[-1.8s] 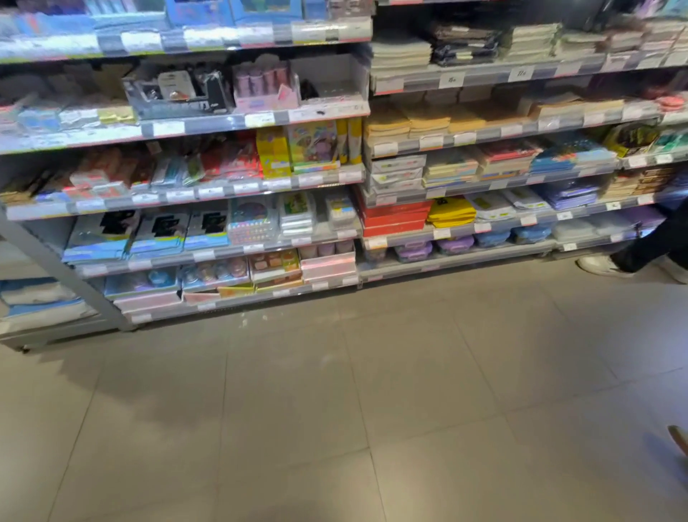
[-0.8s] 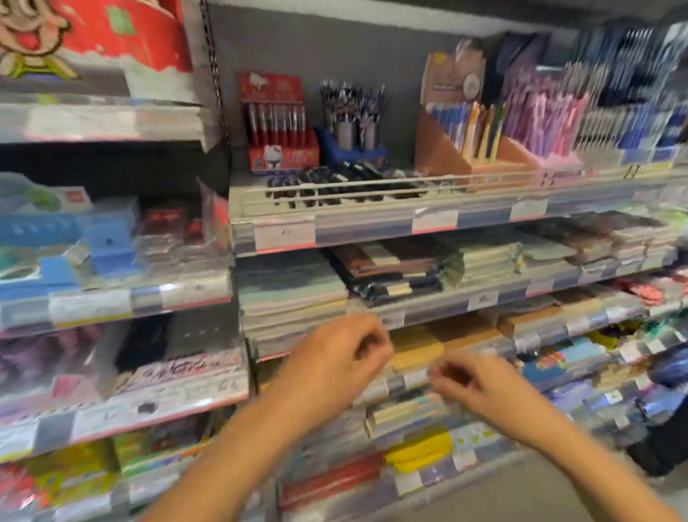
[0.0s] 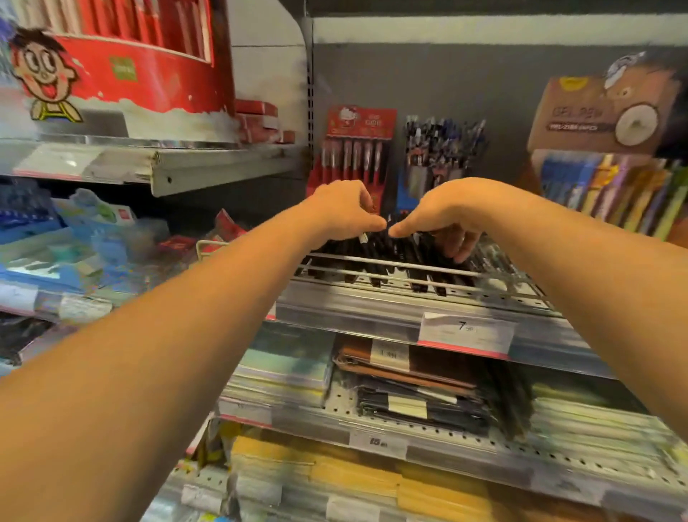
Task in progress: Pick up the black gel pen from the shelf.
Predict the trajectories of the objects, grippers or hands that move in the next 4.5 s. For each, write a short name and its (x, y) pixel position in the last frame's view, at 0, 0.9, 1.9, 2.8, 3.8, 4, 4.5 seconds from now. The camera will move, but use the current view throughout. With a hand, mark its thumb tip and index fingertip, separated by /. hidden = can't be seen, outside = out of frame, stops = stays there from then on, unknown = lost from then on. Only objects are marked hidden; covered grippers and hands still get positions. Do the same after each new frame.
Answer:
bunch of black gel pens: hidden hidden (434, 156) (422, 177) (398, 166) (384, 167) (368, 162)
left hand: (387, 221)/(369, 204) (382, 226)/(380, 219) (426, 161)/(422, 196) (445, 179)/(433, 195) (409, 147)/(404, 164) (380, 139)/(386, 147) (377, 127)/(377, 146)
right hand: (388, 240)/(424, 231) (395, 235)/(413, 238) (416, 145)/(425, 149) (418, 150)/(406, 156) (399, 161)/(389, 168) (394, 167)/(382, 186) (382, 163)/(368, 190)

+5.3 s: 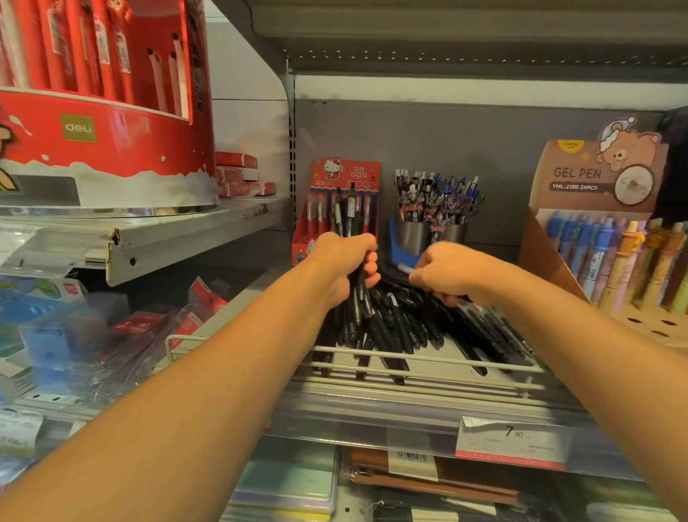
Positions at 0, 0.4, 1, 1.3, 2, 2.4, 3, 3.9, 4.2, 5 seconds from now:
bunch of black gel pens: (351, 253) (350, 238) (356, 243) (357, 247) (372, 261) (358, 245) (343, 245) (360, 251) (375, 235) (145, 119)
black gel pen: hidden hidden hidden hidden hidden hidden hidden (447, 254) (444, 258) (287, 194)
left hand: (379, 244)/(375, 250) (375, 217)/(362, 228) (380, 223)/(379, 234) (381, 230)/(380, 238) (407, 231)/(406, 243) (393, 221)/(386, 236) (359, 224)/(358, 233) (397, 229)/(386, 245) (415, 214)/(410, 230) (176, 108)/(172, 126)
right hand: (409, 275)/(415, 282) (395, 256)/(404, 257) (413, 306)/(430, 305) (423, 297)/(435, 310) (393, 236)/(392, 259) (384, 242)/(380, 267) (412, 272)/(415, 276) (421, 251)/(421, 265) (403, 247)/(393, 258) (218, 152)/(227, 177)

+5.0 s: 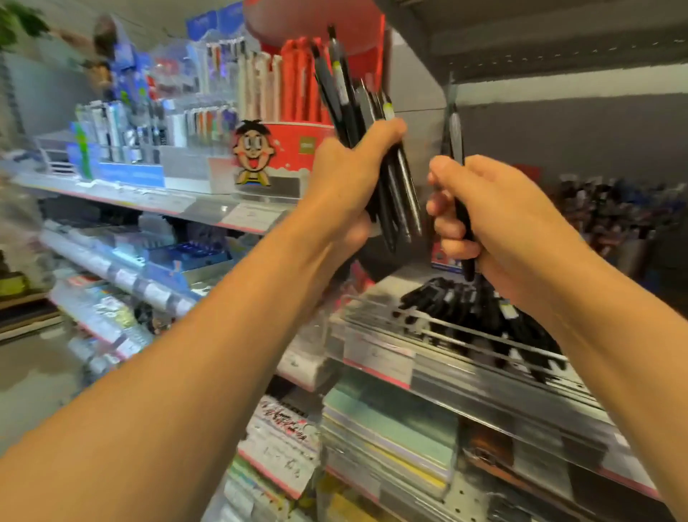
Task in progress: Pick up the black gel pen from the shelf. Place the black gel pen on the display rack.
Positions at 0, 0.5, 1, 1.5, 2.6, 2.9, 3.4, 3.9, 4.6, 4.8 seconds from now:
bunch of black gel pens: (365, 140) outside outside outside (23, 103) (35, 98) (45, 102) stops
black gel pen: (461, 194) (21, 150) outside (14, 170) (69, 114) (95, 110) (101, 118) (105, 129) (105, 133) (100, 132)
left hand: (386, 131)/(381, 144) outside outside outside (24, 95)/(31, 100) (37, 91)/(44, 96) (49, 96)/(52, 101) (51, 98)/(56, 105) stops
right hand: (413, 162)/(417, 180) outside outside (3, 163)/(16, 175) (62, 104)/(69, 111) (87, 104)/(98, 107) (94, 116)/(104, 116) (99, 126)/(108, 126) (98, 131)/(109, 131) (95, 130)/(104, 132)

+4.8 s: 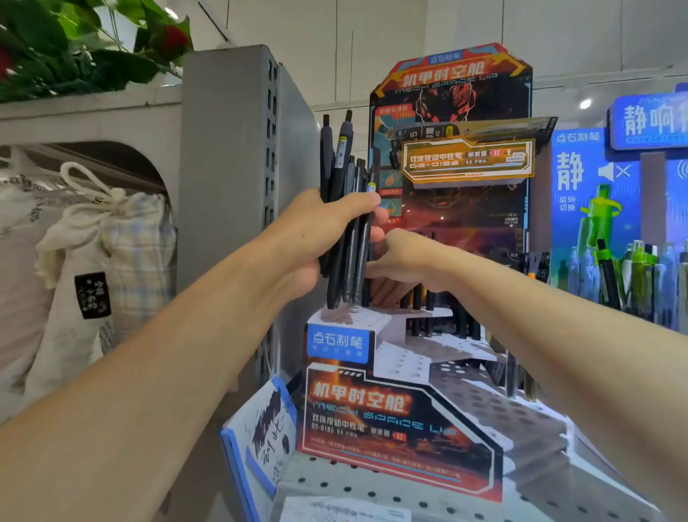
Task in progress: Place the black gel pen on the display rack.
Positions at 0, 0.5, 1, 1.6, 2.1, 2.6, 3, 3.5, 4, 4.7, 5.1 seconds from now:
bunch of black gel pens: (344, 213) (343, 216) (347, 220) (348, 227) (341, 226) (349, 228) (349, 227) (347, 227) (350, 229) (350, 225) (355, 222)
black gel pen: hidden hidden (395, 241) (387, 255) (380, 270) (379, 271) (378, 271) (377, 272) (377, 272) (377, 272) hidden
black gel pen: hidden hidden hidden hidden hidden hidden (367, 252) (401, 251) (393, 257) (386, 279) (386, 279)
left hand: (378, 195)/(382, 212) (378, 195)/(361, 202) (367, 196)/(360, 203) (370, 197)/(365, 203) (367, 198)/(364, 205) (373, 208)/(366, 213) (372, 207)/(368, 216) (371, 208)/(371, 217) (374, 208)/(367, 215) (376, 206)/(368, 210) (393, 205)/(384, 215)
right hand: (363, 273)/(371, 276) (369, 201)/(356, 210) (392, 243)/(392, 237) (384, 258)/(391, 245) (375, 272)/(386, 276) (368, 245)/(357, 237) (364, 250)/(362, 239) (399, 253)/(405, 249) (392, 266)/(397, 260) (371, 254)/(377, 263) (365, 257)/(368, 259)

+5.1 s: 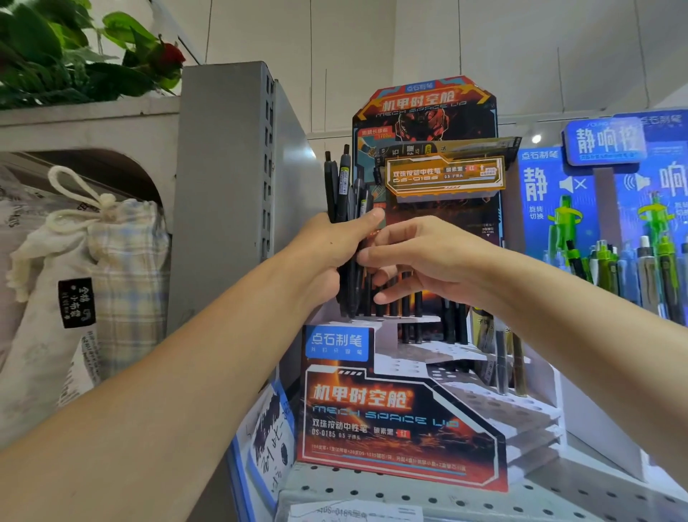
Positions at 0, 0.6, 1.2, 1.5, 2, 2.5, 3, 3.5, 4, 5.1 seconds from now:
black gel pen: (364, 250) (397, 247) (395, 267) (393, 279) stops
black gel pen: hidden hidden hidden (381, 241) (373, 242) (380, 240) (416, 260) (405, 271) (408, 276) (409, 278)
left hand: (383, 213)/(374, 224) (365, 209)/(360, 221) (377, 206)/(370, 218) (380, 206)/(377, 214) (371, 210)/(369, 218) (382, 212)/(375, 219) (369, 207)/(372, 218) (368, 206)/(369, 214) (381, 210)/(382, 223) (387, 213)/(389, 226)
right hand: (359, 262)/(361, 264) (393, 261)/(394, 261) (396, 283)/(401, 280) (391, 303)/(397, 300) (391, 295)/(401, 305) (382, 238)/(379, 252) (411, 267)/(417, 260) (403, 290)/(411, 293) (400, 287)/(411, 292) (400, 291)/(416, 307)

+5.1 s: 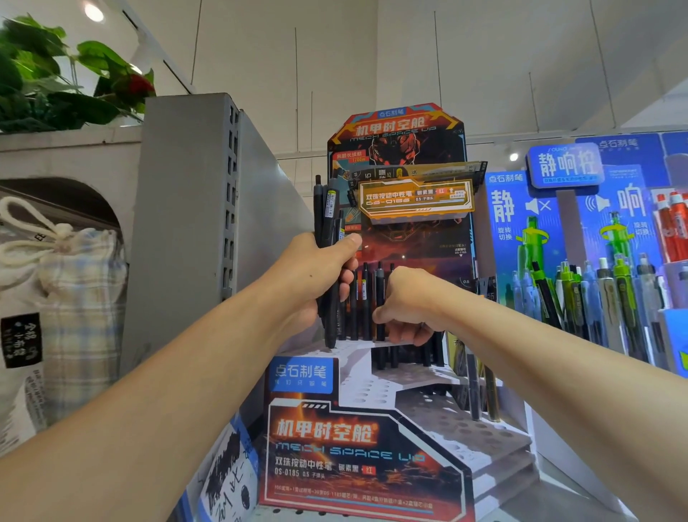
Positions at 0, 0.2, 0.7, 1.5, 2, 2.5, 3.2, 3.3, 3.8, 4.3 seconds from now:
bunch of black gel pens: (328, 260) (332, 259) (342, 253) (325, 258) (328, 252) (340, 251) (342, 255) (341, 257) (336, 258) (322, 247)
black gel pen: hidden hidden hidden (349, 338) (396, 288) (393, 282) (391, 301) (391, 301) (390, 317) (390, 317)
black gel pen: hidden hidden hidden hidden hidden hidden hidden hidden (364, 285) (348, 275)
left hand: (356, 236)/(359, 250) (360, 232)/(367, 248) (375, 221)/(380, 233) (338, 232)/(335, 233) (340, 224)/(344, 228) (358, 225)/(360, 234) (361, 230)/(367, 240) (361, 232)/(365, 239) (352, 233)/(359, 243) (340, 218)/(342, 226)
right hand: (374, 314)/(391, 329) (358, 259)/(364, 278) (357, 248)/(348, 252) (338, 305)/(342, 305) (393, 279)/(401, 286) (391, 274)/(397, 278) (390, 307)/(403, 319) (393, 309)/(404, 322) (370, 265)/(372, 271) (344, 262)/(341, 263)

